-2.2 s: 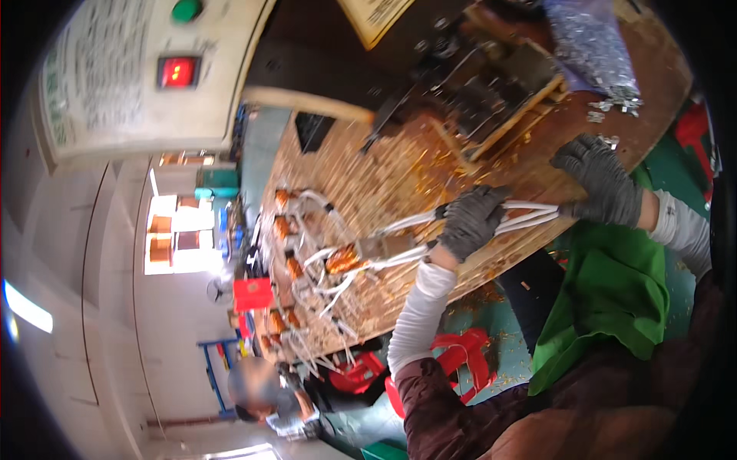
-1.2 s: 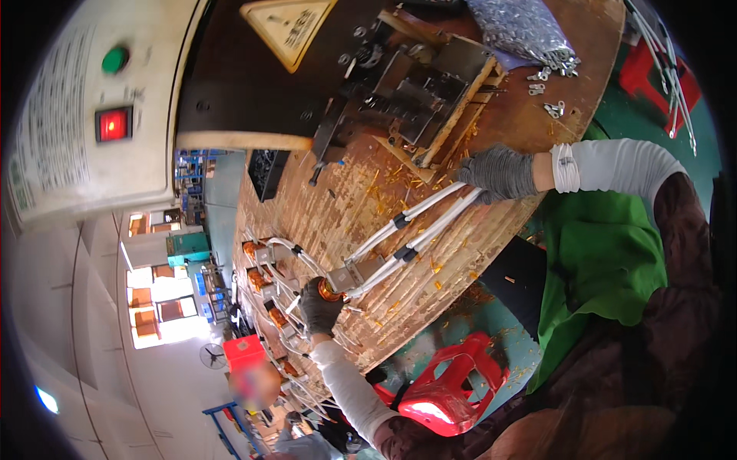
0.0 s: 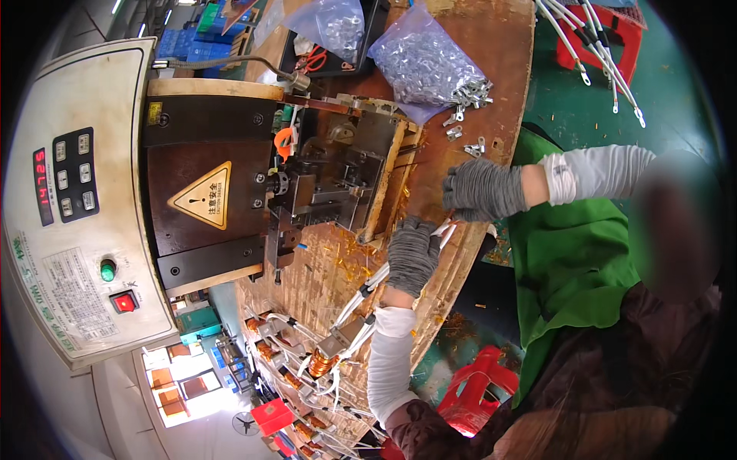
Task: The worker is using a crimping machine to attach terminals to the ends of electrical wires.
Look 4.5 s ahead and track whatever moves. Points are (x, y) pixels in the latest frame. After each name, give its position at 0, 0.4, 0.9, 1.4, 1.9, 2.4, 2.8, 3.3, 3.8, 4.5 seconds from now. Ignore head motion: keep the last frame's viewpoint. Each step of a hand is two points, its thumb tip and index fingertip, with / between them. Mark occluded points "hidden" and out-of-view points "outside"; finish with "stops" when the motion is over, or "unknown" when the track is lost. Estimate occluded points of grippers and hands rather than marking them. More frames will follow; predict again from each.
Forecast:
metal ring terminal: hidden hidden hidden (448, 128) (433, 217) (428, 216) (429, 218) (430, 217) (424, 219) (414, 212)
left hand: (434, 234)/(431, 226) (423, 240)/(420, 234) (420, 236)/(422, 223) (418, 234)/(422, 220) (412, 231)/(416, 219) (415, 229)/(418, 215) (409, 234)/(413, 211) (422, 233)/(415, 209) (419, 226)/(424, 219) (409, 228)/(402, 205)
right hand: (461, 217)/(456, 204) (441, 232)/(445, 226) (486, 146)/(480, 139) (474, 148)/(466, 138) (441, 219)/(439, 216) (438, 219)/(435, 217) (439, 217)/(433, 218) (442, 214)/(436, 214) (441, 214)/(438, 208) (423, 203)/(418, 199)

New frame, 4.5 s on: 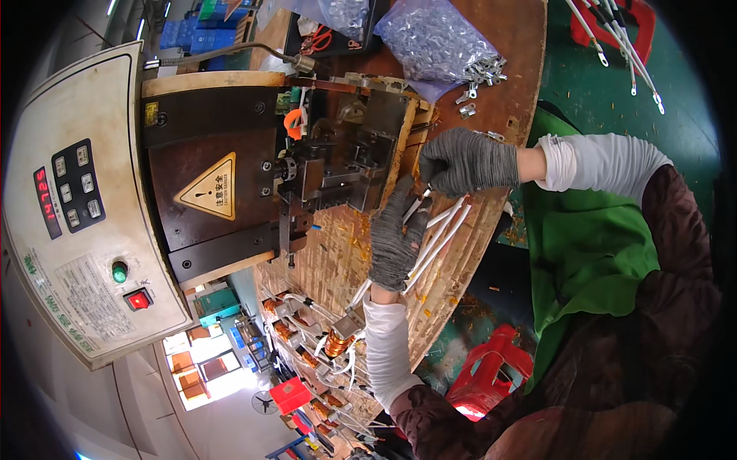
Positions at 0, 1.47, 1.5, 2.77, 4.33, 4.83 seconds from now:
copper coil with metal bracket and white leads: (348, 325) (344, 321) (344, 326) (349, 326) hidden (395, 308)
metal ring terminal: (426, 193) (411, 158) (405, 160) (408, 168) hidden hidden
left hand: (422, 209)/(414, 186) (342, 329)/(316, 316) (346, 334)/(320, 320) (347, 341)/(328, 321) (351, 316)/(350, 321) (330, 325)/(331, 330)
right hand: (435, 184)/(431, 180) (412, 150)/(407, 145) (410, 149)/(405, 145) (410, 162)/(404, 163) unknown

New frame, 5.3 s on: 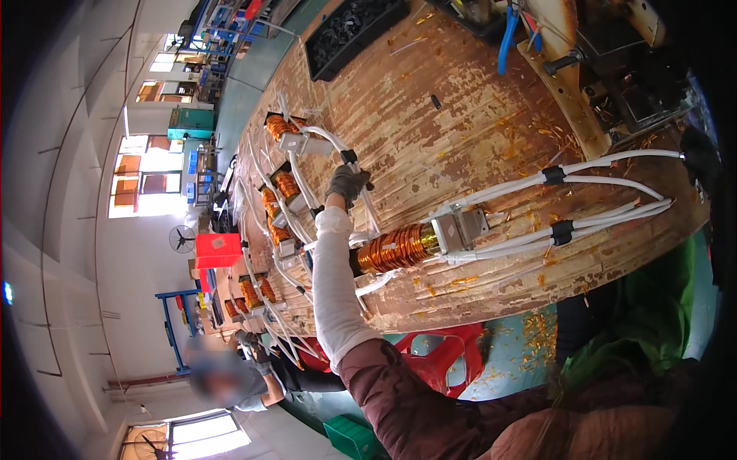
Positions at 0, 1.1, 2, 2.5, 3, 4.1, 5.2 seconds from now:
copper coil with metal bracket and white leads: (451, 230) (463, 246) (454, 243) (433, 258) (555, 244) (523, 246) (491, 243)
metal ring terminal: hidden (661, 157) (661, 149) (647, 154) (651, 140) (627, 94) (623, 90)
left hand: (366, 178)/(359, 178) (421, 250)/(396, 190) (403, 261)/(390, 225) (390, 276)/(369, 243) (506, 164)/(503, 124) (554, 114)/(558, 99) (557, 121)/(564, 99)
right hand: (685, 149)/(678, 140) (668, 161)/(664, 155) (668, 148)/(664, 144) (652, 157)/(646, 151) (654, 144)/(650, 138) (641, 94)/(636, 88) (626, 81)/(632, 93)

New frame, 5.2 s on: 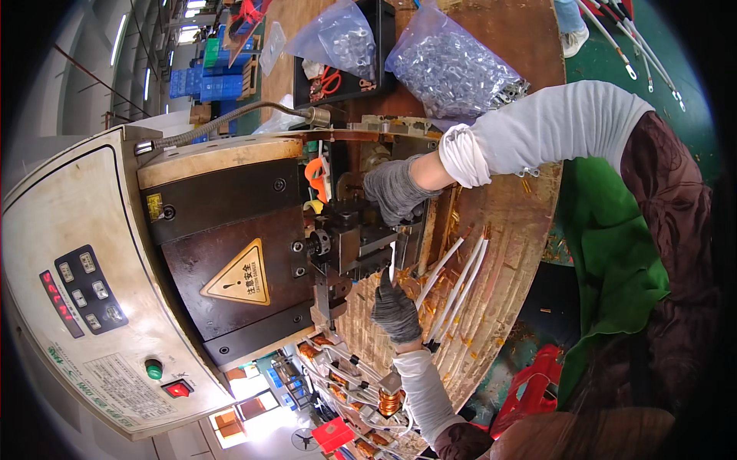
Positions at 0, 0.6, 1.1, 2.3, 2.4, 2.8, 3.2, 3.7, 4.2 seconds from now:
left hand: (393, 284)/(385, 269) (393, 285)/(385, 270) (392, 283)/(387, 270) (328, 318)/(316, 313) (333, 340)/(321, 338) (440, 272)/(432, 257) (455, 262)/(452, 250) (447, 260)/(448, 245) (459, 273)/(460, 260)
right hand: (393, 219)/(403, 219) (396, 225)/(399, 216) (397, 215)/(406, 217) (468, 212)/(472, 208) (473, 210)/(473, 206) (463, 233)/(458, 223) (477, 239)/(473, 234) (456, 228)/(465, 218) (475, 262)/(483, 256)

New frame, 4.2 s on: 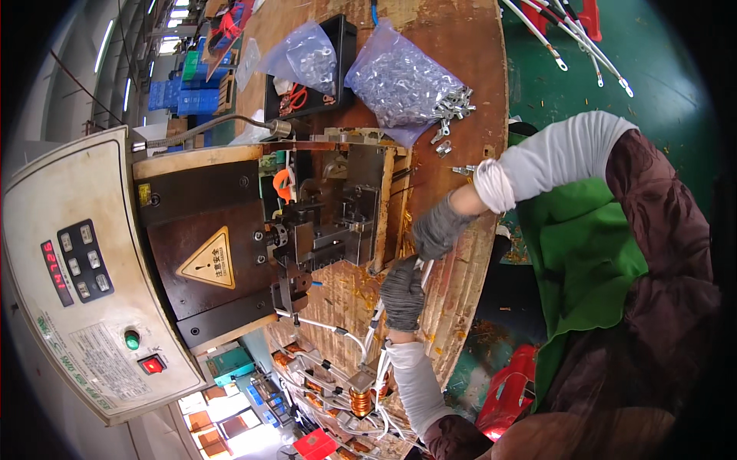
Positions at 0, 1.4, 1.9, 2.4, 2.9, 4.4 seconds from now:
metal ring terminal: hidden (404, 253) (406, 256) (411, 253) (399, 256) (345, 243)
left hand: (414, 269)/(414, 257) (390, 265)/(392, 257) (398, 265)/(397, 256) (401, 273)/(396, 249) (396, 265)/(392, 251) (346, 261)/(345, 259)
right hand: (428, 258)/(437, 253) (413, 251)/(408, 249) (414, 253)/(407, 252) (418, 252)/(414, 254) (406, 250)/(399, 245) (354, 222)/(351, 220)

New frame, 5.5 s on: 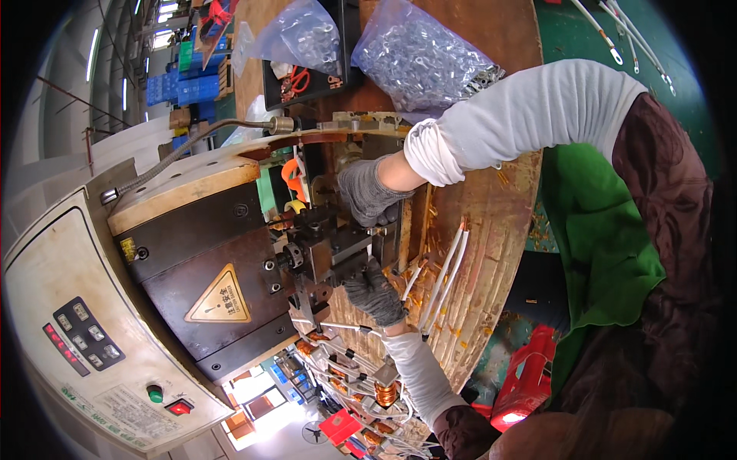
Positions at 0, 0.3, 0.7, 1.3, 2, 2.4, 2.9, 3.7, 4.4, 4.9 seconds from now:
metal ring terminal: (371, 236) (373, 237) (372, 236) (375, 241) (274, 325) hidden hidden hidden hidden hidden
left hand: (368, 259)/(366, 258) (372, 262)/(367, 260) (371, 262)/(366, 259) (374, 259)/(372, 257) (291, 322)/(290, 317) (320, 341)/(312, 335) (446, 255)/(436, 240) (450, 282)/(447, 269) (464, 288)/(462, 276) (474, 259)/(471, 244)
right hand: (385, 216)/(384, 216) (385, 224)/(385, 224) (378, 220)/(379, 220) (377, 220)/(379, 220) (460, 210)/(465, 208) (519, 173)/(519, 173) (476, 210)/(472, 203) (466, 240)/(485, 221) (505, 241)/(506, 231) (490, 158)/(479, 138)

